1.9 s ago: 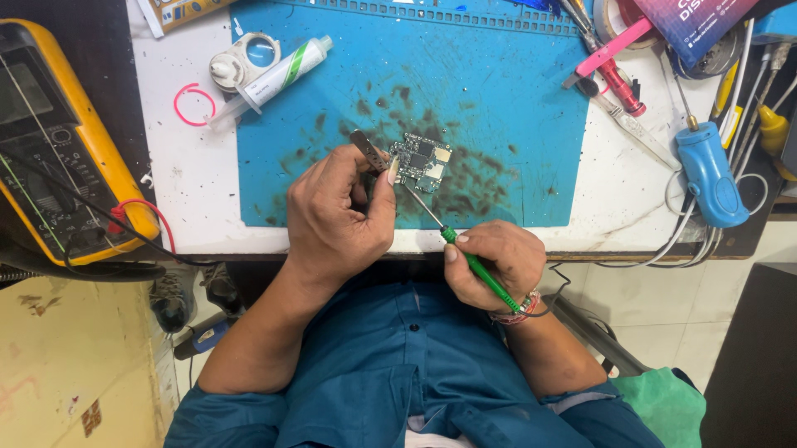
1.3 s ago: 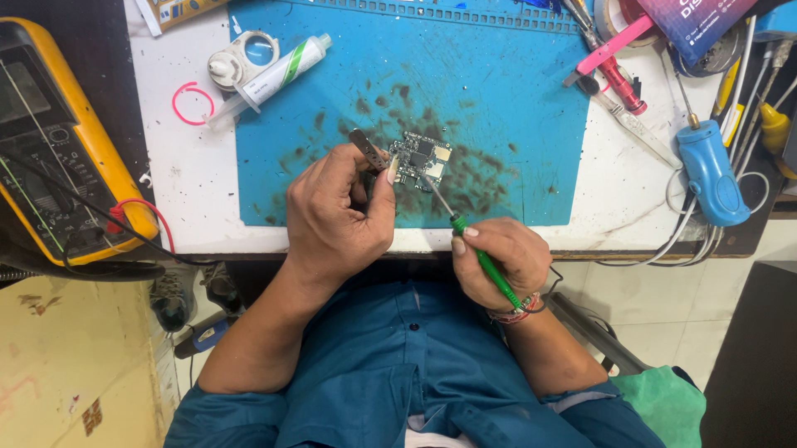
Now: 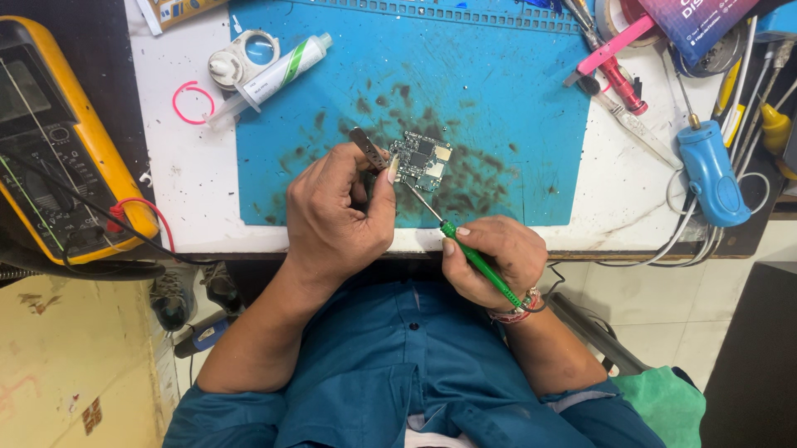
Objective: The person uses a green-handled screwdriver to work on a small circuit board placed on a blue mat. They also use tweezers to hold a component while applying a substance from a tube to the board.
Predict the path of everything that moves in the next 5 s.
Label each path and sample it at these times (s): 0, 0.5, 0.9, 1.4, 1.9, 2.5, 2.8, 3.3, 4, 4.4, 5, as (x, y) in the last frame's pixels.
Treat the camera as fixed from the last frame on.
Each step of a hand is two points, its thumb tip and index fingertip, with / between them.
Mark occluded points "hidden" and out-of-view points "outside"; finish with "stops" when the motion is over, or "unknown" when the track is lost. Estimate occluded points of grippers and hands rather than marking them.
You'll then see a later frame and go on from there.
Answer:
green-handled soldering tool: (463, 245) (463, 244) (463, 248) (464, 243) (464, 247) (463, 247) (463, 248) (462, 250) (468, 247) (487, 200) (462, 155)
metal tweezers: (372, 152) (372, 152) (372, 152) (372, 153) (371, 151) (371, 153) (372, 153) (372, 152) (372, 151) (345, 151) (323, 163)
left hand: (385, 172)/(378, 163) (385, 172)/(378, 159) (386, 172)/(376, 161) (385, 172)/(378, 161) (386, 171)/(376, 162) (385, 172)/(375, 163) (385, 172)/(375, 163) (386, 172)/(376, 161) (388, 171)/(376, 163) (376, 161)/(362, 148) (363, 166)/(345, 152)
right hand: (450, 234)/(464, 231) (450, 234)/(464, 232) (449, 237)/(463, 234) (450, 234)/(465, 232) (451, 235)/(464, 234) (450, 236)/(463, 233) (450, 237)/(464, 234) (449, 239)/(462, 237) (456, 237)/(470, 231) (441, 211)/(469, 178) (441, 172)/(443, 136)

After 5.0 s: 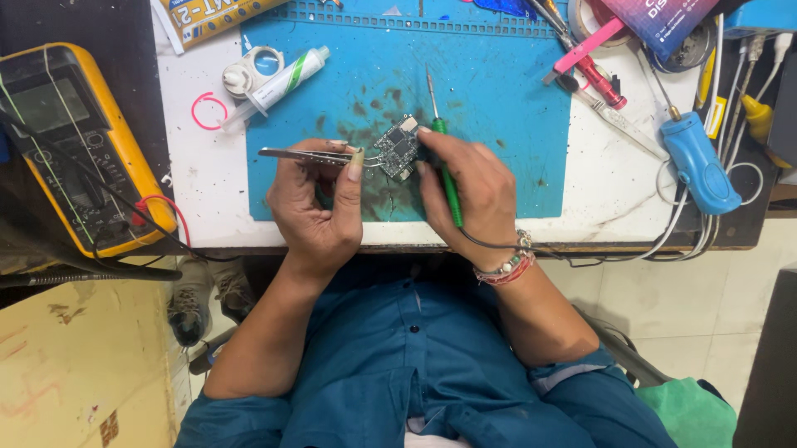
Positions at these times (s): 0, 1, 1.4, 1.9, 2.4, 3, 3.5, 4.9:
green-handled soldering tool: (443, 148) (457, 234) stops
metal tweezers: (319, 157) (365, 177) stops
left hand: (354, 159)/(338, 147) (382, 180)/(371, 165) (386, 185)/(372, 169) stops
right hand: (427, 165)/(425, 130) (445, 227)/(458, 221) stops

